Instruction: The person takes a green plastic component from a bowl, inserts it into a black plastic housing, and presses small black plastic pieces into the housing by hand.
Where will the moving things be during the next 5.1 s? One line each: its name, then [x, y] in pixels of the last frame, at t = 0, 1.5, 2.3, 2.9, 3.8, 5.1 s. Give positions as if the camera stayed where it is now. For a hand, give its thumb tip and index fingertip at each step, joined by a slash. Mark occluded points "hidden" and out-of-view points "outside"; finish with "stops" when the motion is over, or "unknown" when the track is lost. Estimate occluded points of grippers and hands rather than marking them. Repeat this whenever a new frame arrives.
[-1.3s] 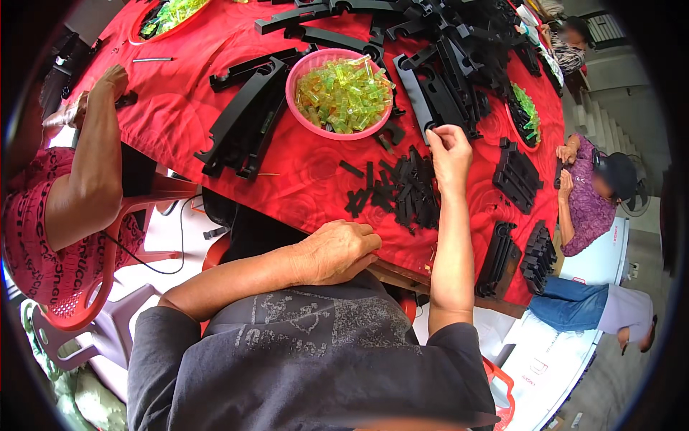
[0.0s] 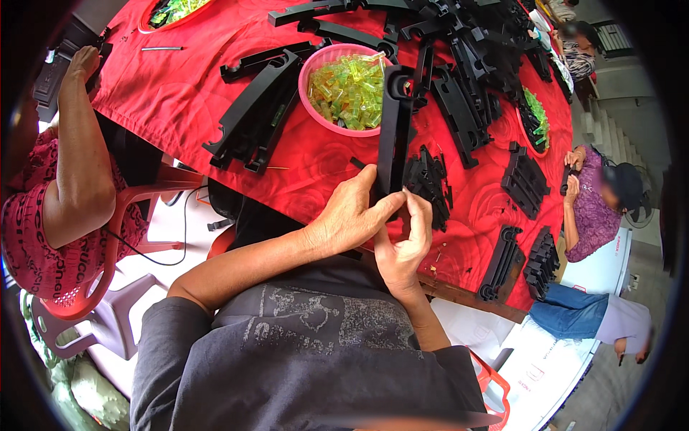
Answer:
long black plastic housing: [394, 135] [436, 194] [430, 192] [425, 191] [408, 192] [408, 181]
left hand: [401, 200]/[387, 188] [352, 119]/[353, 109] [349, 119]/[343, 114] [359, 116]/[366, 106] [414, 183]/[419, 172] [390, 209]/[398, 169]
right hand: [385, 213]/[406, 189] [457, 195]/[438, 179] [452, 189]/[430, 176] [446, 189]/[425, 177] [427, 184]/[408, 172] [421, 188]/[410, 175]

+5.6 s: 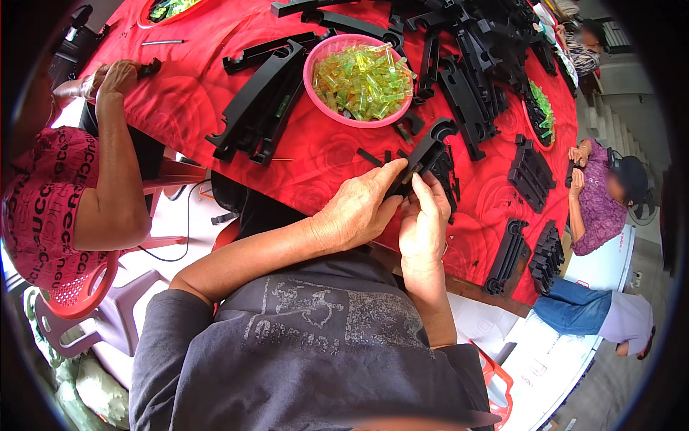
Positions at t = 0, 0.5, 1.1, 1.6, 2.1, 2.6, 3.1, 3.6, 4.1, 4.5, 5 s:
long black plastic housing: [413, 170] [414, 176] [412, 177] [408, 173] [410, 173] [416, 180] [419, 184] stops
green translucent plastic vial: [411, 180] [409, 183] hidden hidden hidden hidden hidden [424, 191] hidden hidden hidden
left hand: [394, 201]/[401, 162] [391, 203]/[400, 162] [397, 210]/[409, 157] [398, 212]/[412, 172] [401, 212]/[414, 174] [402, 219]/[418, 183] [400, 221]/[413, 195] [398, 227]/[411, 201] [399, 223]/[424, 190] [396, 221]/[421, 189] [394, 214]/[408, 192]
right hand: [418, 176]/[416, 165] [444, 165]/[421, 160] [436, 167]/[418, 163] [432, 167]/[414, 168] [440, 172]/[419, 170] [454, 171]/[424, 153] [462, 175]/[426, 155] [471, 176]/[436, 157] [470, 177]/[433, 157] [467, 177]/[430, 158] [465, 179]/[435, 161]

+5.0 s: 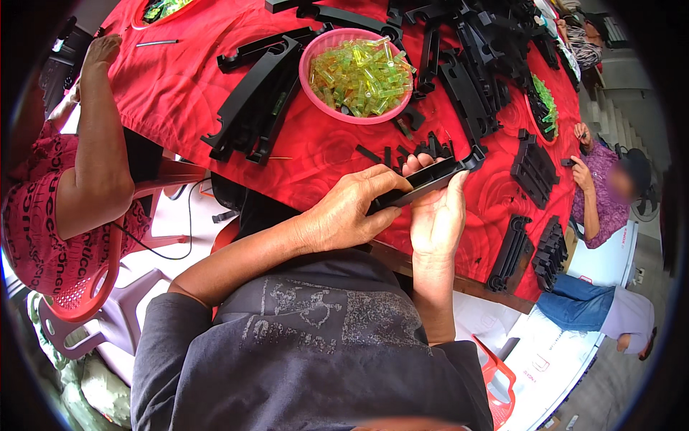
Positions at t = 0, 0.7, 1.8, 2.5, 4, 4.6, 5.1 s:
long black plastic housing: [424, 182] [472, 195] [445, 192] [415, 195] [407, 197] stops
green translucent plastic vial: hidden [472, 198] [447, 193] [414, 201] [412, 205] hidden hidden
small black plastic strip: [368, 154] [374, 159] [385, 165] [406, 179] hidden hidden hidden
left hand: [394, 212]/[408, 189] [364, 163]/[368, 154] [368, 166]/[366, 158] [397, 180]/[409, 172] [399, 185]/[401, 175] [398, 188]/[397, 180] [401, 182]/[408, 162]
right hand: [467, 175]/[436, 156] [497, 198]/[478, 165] [465, 184]/[445, 160] [435, 182]/[412, 169] [412, 220]/[413, 187] [407, 217]/[415, 182] [409, 215]/[418, 180]

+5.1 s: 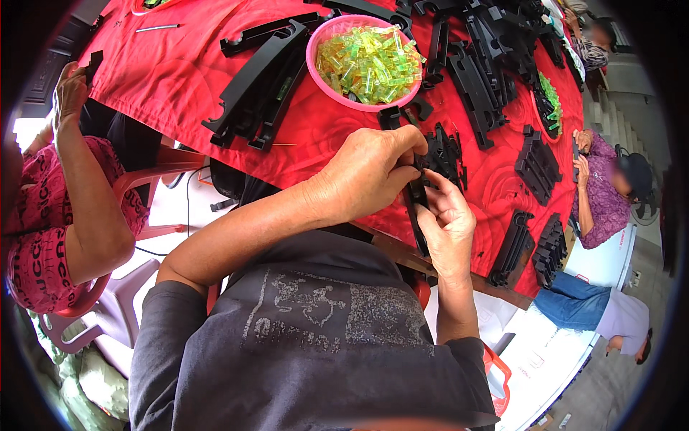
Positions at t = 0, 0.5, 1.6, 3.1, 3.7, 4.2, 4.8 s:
long black plastic housing: [413, 185] [414, 186] [414, 186] [413, 180] [418, 164] [419, 151] [420, 167]
left hand: [410, 173]/[417, 153] [412, 176]/[420, 151] [413, 171]/[426, 139] [410, 172]/[421, 136] [410, 180]/[412, 132] [419, 164]/[412, 158] [417, 172]/[407, 166]
right hand: [415, 207]/[425, 172] [415, 205]/[425, 169] [413, 201]/[425, 173] [413, 198]/[422, 183] [420, 185]/[427, 177] [419, 175]/[431, 166] [458, 171]/[448, 150]

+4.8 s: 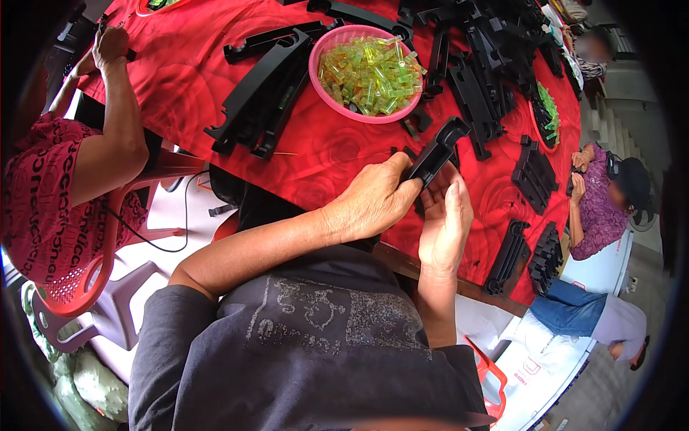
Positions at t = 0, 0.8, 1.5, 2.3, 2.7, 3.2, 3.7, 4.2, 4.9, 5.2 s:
long black plastic housing: [418, 178] [420, 197] [416, 196] [415, 198] [415, 199] [424, 203] [430, 207] [429, 204] [425, 201] [422, 200]
left hand: [415, 182]/[405, 176] [424, 200]/[424, 177] [423, 193]/[425, 182] [424, 192]/[426, 190] [423, 195]/[424, 192] [426, 202]/[427, 194] [427, 216]/[428, 201] [432, 206]/[427, 205] [427, 202]/[427, 208] [430, 196]/[429, 212]
right hand: [455, 182]/[446, 161] [456, 183]/[435, 155] [450, 181]/[433, 153] [450, 176]/[430, 152] [451, 178]/[428, 154] [462, 189]/[440, 155] [474, 199]/[448, 160] [471, 199]/[445, 160] [457, 198]/[441, 158] [451, 194]/[435, 157]

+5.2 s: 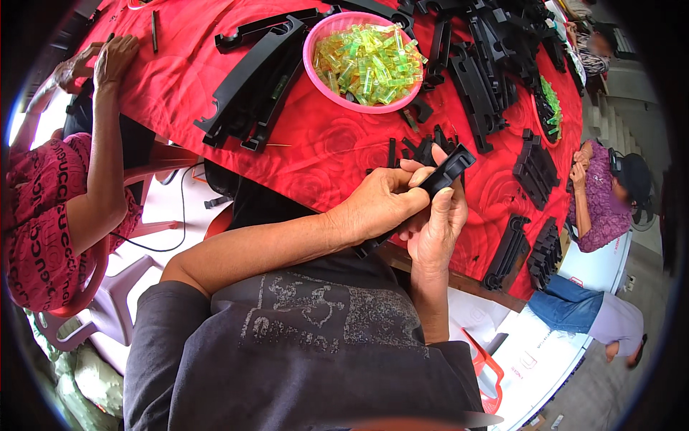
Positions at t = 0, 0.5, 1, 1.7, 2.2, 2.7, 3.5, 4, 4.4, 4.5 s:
long black plastic housing: [422, 194] [424, 199] [427, 203] [435, 203] [434, 209] [408, 217] [434, 209] [437, 212] stops
left hand: [430, 190]/[429, 207] [429, 197]/[426, 198] [424, 209]/[428, 199] [423, 220]/[430, 197] [425, 198]/[436, 165] [391, 209]/[395, 189] [407, 222]/[404, 210] [416, 219]/[407, 228] [419, 222]/[416, 231] [420, 221]/[416, 230]
right hand: [452, 188]/[436, 149] [467, 188]/[444, 151] [475, 189]/[449, 154] [481, 187]/[454, 150] [472, 174]/[436, 153] [441, 188]/[394, 173] [497, 210]/[451, 185] [497, 213]/[451, 192] stops

